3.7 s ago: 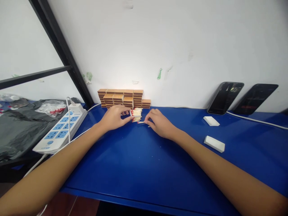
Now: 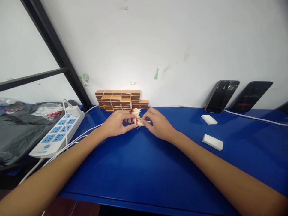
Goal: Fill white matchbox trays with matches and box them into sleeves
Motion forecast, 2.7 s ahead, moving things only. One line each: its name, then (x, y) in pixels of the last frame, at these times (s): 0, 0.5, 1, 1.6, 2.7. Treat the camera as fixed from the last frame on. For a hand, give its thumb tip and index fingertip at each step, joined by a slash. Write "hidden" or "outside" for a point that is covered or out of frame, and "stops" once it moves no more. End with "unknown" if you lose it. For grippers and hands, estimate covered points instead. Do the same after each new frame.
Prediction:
white matchbox tray with matches: (138, 122) (138, 117) (138, 116) (138, 113) (145, 119)
orange matchbox sleeve: (144, 101) (144, 101) (144, 101) (152, 109) (156, 117)
left hand: (138, 126)/(138, 120) (136, 122)/(136, 117) (137, 121)/(137, 117) (135, 118)/(134, 114) (141, 125)/(142, 116)
right hand: (143, 120)/(144, 122) (152, 110)/(153, 113) (150, 103)/(154, 108) (153, 105)/(157, 112) (161, 116)/(160, 111)

